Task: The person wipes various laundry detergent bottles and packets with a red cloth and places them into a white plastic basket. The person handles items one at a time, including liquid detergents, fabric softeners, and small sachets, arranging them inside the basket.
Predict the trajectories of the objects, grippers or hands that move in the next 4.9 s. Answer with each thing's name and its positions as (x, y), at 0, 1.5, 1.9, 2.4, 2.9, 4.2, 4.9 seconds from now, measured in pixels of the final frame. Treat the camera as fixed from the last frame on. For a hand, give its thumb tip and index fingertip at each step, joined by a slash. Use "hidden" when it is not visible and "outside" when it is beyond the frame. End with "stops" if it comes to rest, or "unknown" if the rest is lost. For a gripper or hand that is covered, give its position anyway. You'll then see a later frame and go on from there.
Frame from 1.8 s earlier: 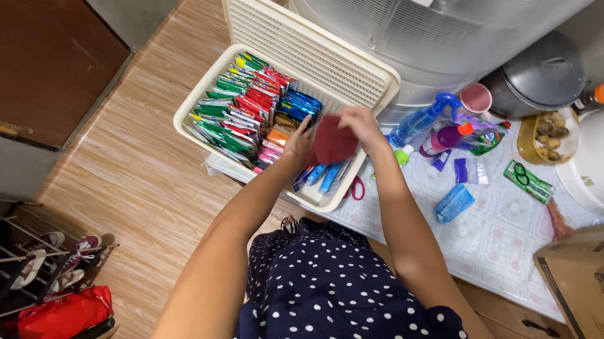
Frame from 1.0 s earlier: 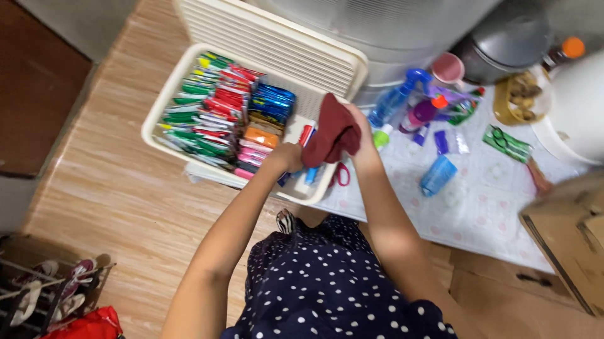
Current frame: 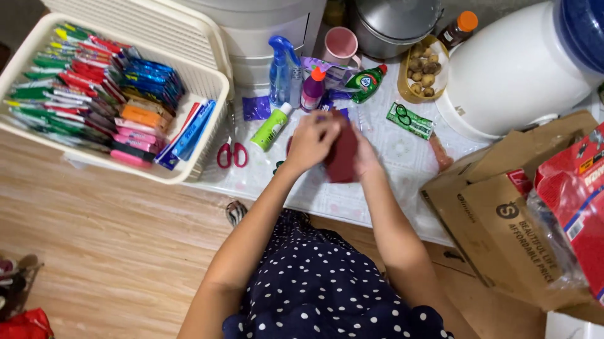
dark red cloth: (342, 151) (360, 118) (341, 106) (300, 183) (254, 145) (222, 147) (226, 156)
blue spray bottle: (280, 75) (332, 118) (321, 108) (295, 104) (238, 105) (195, 129) (201, 138)
left hand: (337, 128)/(338, 122) (323, 141)/(317, 112) (324, 111)/(314, 110) (307, 119)/(276, 109) (213, 89)/(222, 93) (181, 114)/(195, 123) (203, 124)/(198, 127)
right hand: (355, 120)/(331, 122) (369, 88)/(369, 87) (338, 113)/(323, 105) (300, 151)/(295, 153) (229, 128)/(230, 109) (186, 126)/(201, 119) (213, 129)/(218, 126)

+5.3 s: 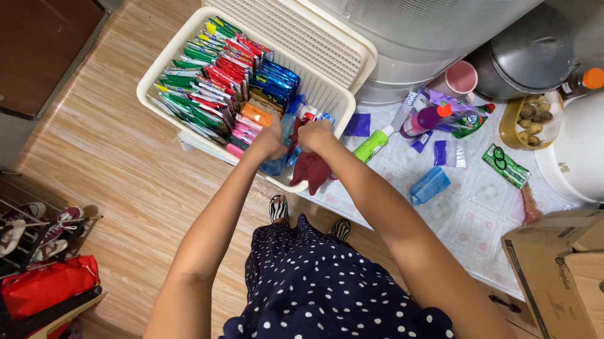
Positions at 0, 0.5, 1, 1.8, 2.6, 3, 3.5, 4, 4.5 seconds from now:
dark red cloth: (311, 169) (310, 171) (308, 171) (307, 174) (309, 171) (313, 154) (346, 144) (357, 141) (399, 181)
blue spray bottle: (284, 137) (280, 133) (291, 128) (295, 121) (303, 116) (292, 129) (293, 133) (299, 130) (290, 135)
left hand: (283, 149)/(278, 115) (274, 149)/(265, 113) (276, 151)/(273, 125) (284, 138)/(282, 133) (291, 137)/(281, 122) (283, 129)/(280, 121) (289, 142)/(282, 112) (286, 130)/(281, 122) (366, 161)/(357, 140)
right hand: (309, 143)/(308, 140) (307, 145)/(306, 142) (310, 147)/(306, 144) (307, 149)/(305, 145) (305, 141)/(306, 138) (328, 123)/(325, 113) (371, 126)/(368, 122) (383, 126)/(382, 120) (411, 158)/(406, 154)

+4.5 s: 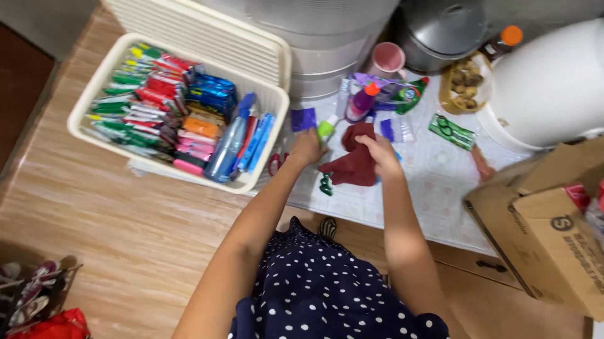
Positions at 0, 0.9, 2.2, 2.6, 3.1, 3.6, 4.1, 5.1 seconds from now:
dark red cloth: (354, 161) (348, 110) (275, 129) (271, 152) (290, 117) (282, 133) (284, 136) (250, 122)
lime green bottle with white cap: (324, 131) (340, 145) (252, 138) (261, 171) (253, 144) (259, 137) (254, 144) hidden
left hand: (324, 150)/(312, 132) (331, 134)/(348, 148) (257, 142)/(258, 127) (244, 183)/(251, 166) (260, 134)/(256, 131) (267, 138)/(248, 120) (255, 155)/(239, 143) (242, 114)/(248, 104)
right hand: (358, 137)/(355, 134) (366, 94)/(357, 101) (255, 122)/(255, 104) (260, 155)/(253, 146) (279, 100)/(275, 87) (271, 116)/(271, 97) (271, 120)/(275, 102) (254, 128)/(247, 112)

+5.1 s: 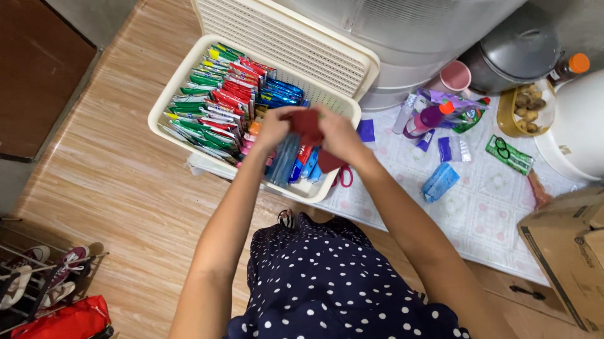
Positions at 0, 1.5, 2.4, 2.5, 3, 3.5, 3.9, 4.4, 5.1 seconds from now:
dark red cloth: (313, 132) (415, 168) (490, 140) (469, 128) (418, 134) (355, 158) (393, 134) (353, 111) (370, 158)
lime green bottle with white cap: hidden (329, 122) (321, 134) stops
purple bottle with orange cap: (427, 120) (427, 120) (428, 138) (435, 149) (429, 157) (394, 115) (379, 100) (318, 142) (334, 141)
left hand: (297, 121)/(303, 112) (341, 129)/(345, 115) (434, 147)/(423, 127) (442, 160)/(435, 137) (443, 170)/(425, 134) (413, 121)/(388, 108) (395, 113)/(367, 82) (333, 139)/(319, 133) (340, 150)/(327, 120)
right hand: (315, 138)/(312, 122) (431, 137)/(426, 135) (493, 147)/(488, 135) (469, 133)/(472, 125) (475, 110)/(449, 109) (407, 121)/(389, 118) (383, 126)/(384, 118) (349, 104)/(352, 94) (366, 129)/(373, 133)

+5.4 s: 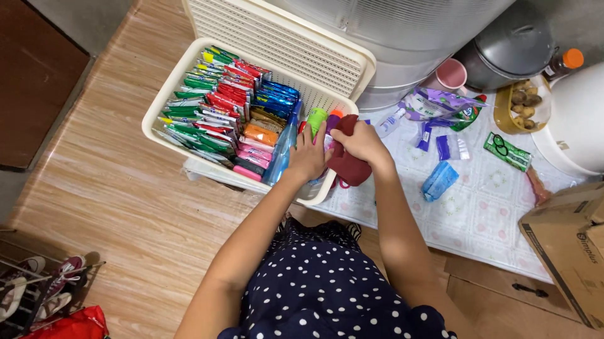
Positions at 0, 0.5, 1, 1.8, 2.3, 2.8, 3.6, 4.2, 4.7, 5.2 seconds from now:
dark red cloth: (349, 158) (385, 171) (459, 166) (448, 190) (432, 165) (437, 166) (410, 183) (346, 149) (338, 146) (342, 144)
purple bottle with orange cap: (327, 139) (315, 148) stops
small clear bottle with white cap: (390, 122) (390, 122) (390, 122) (398, 128) (435, 156) (444, 145) (393, 144) (287, 148) (289, 141) (305, 99)
left hand: (332, 152)/(322, 122) (394, 175)/(380, 133) (446, 161)/(446, 159) (385, 143)/(385, 121) (429, 163)/(423, 152) (427, 145)/(419, 150) (384, 123)/(383, 126) (293, 131)/(277, 133) (298, 133)/(285, 126) (308, 101)/(308, 94)
right hand: (333, 132)/(342, 136) (407, 130)/(398, 134) (526, 165)/(489, 148) (456, 172)/(449, 160) (451, 140)/(443, 132) (450, 133)/(432, 137) (401, 138)/(386, 153) (326, 122)/(326, 122) (322, 118)/(322, 119) (329, 115)/(328, 116)

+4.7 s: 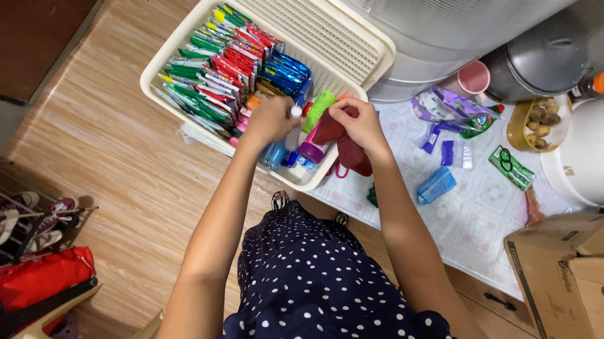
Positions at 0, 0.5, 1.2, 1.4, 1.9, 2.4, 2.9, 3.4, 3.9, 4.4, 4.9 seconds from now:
dark red cloth: (343, 143) (348, 141) (358, 145) (372, 163) (445, 210) (460, 217) (456, 187) (421, 202) (458, 140) (410, 154) (392, 152)
small clear bottle with white cap: (293, 129) (318, 86) (315, 87) (317, 96) (317, 96) (317, 96) (317, 96) (317, 96) (317, 96) (317, 96) hidden
light blue packet: (435, 186) (435, 186) (435, 186) (435, 186) (435, 186) (445, 185) (455, 171) (436, 176) (412, 164) (406, 162) (357, 126)
left hand: (304, 122)/(292, 112) (322, 89)/(323, 81) (320, 80)/(319, 75) (391, 126)/(400, 116) (417, 175)/(412, 172) (435, 199)/(425, 172) (441, 167)/(436, 170) (434, 167)/(421, 157) (406, 145)/(410, 144) (398, 138)/(400, 137) (350, 100)/(346, 93)
right hand: (331, 111)/(331, 111) (340, 108)/(339, 109) (355, 114)/(354, 115) (378, 117)/(376, 116) (473, 186)/(472, 183) (496, 196)/(484, 195) (495, 185)/(471, 163) (458, 160)/(425, 162) (452, 165)/(461, 151) (429, 148)/(413, 141) (387, 124)/(390, 121)

